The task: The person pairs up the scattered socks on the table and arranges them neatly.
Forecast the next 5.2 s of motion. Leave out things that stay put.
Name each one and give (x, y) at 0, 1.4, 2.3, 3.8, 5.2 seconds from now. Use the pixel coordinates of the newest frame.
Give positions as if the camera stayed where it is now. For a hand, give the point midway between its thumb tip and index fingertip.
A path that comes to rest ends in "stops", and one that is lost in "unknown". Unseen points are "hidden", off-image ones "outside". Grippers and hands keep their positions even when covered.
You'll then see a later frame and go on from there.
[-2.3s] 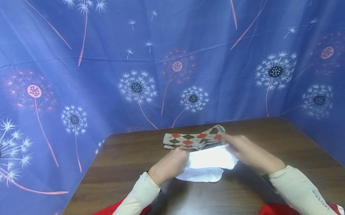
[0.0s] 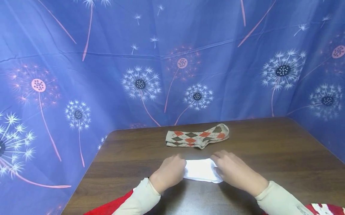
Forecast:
white ankle sock: (200, 169) (200, 164) (201, 156) stops
left hand: (185, 172) (198, 185) (200, 175) (177, 172) (126, 183)
right hand: (219, 166) (214, 181) (214, 169) (202, 167) (158, 177)

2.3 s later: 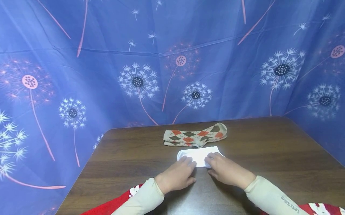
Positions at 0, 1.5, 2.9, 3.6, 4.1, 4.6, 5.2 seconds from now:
red sock with white figure: (115, 205) (115, 205) (115, 205) (111, 212) (114, 210) (112, 211) (116, 211)
left hand: (198, 175) (175, 172) (123, 184) (111, 201) (102, 207) unknown
right hand: (212, 169) (201, 167) (155, 178) (144, 186) (147, 190) (144, 194) (149, 189)

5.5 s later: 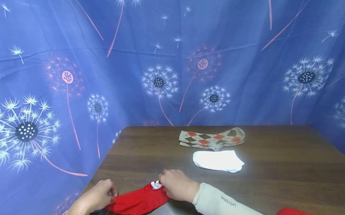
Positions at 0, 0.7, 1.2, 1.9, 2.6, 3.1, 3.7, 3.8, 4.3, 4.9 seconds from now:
red sock with white figure: (139, 201) (144, 188) (144, 191) (150, 192) (158, 187) (169, 181) (185, 186) (188, 185) (198, 188) (214, 195)
left hand: (115, 202) (119, 193) (123, 197) (125, 198) (131, 193) (141, 186) (155, 188) (157, 188) (166, 190) (182, 194)
right hand: (167, 188) (167, 171) (163, 178) (169, 177) (176, 173) (188, 169) (205, 175) (208, 176) (220, 181) (236, 187)

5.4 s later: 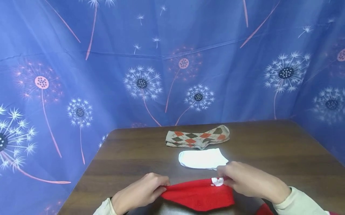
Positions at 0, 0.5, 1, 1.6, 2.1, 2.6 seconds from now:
red sock with white figure: (199, 195) (208, 193) (211, 196) (218, 199) stops
left hand: (170, 193) (180, 189) (183, 192) (200, 194) (220, 200) (252, 209)
right hand: (226, 187) (235, 187) (235, 187) (243, 179) (269, 186) (296, 185)

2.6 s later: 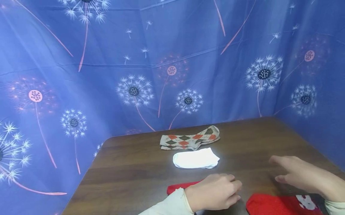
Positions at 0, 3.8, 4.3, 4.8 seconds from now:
red sock with white figure: (281, 205) (258, 187) (248, 185) (241, 184)
left hand: (240, 198) (234, 191) (222, 185) (216, 180)

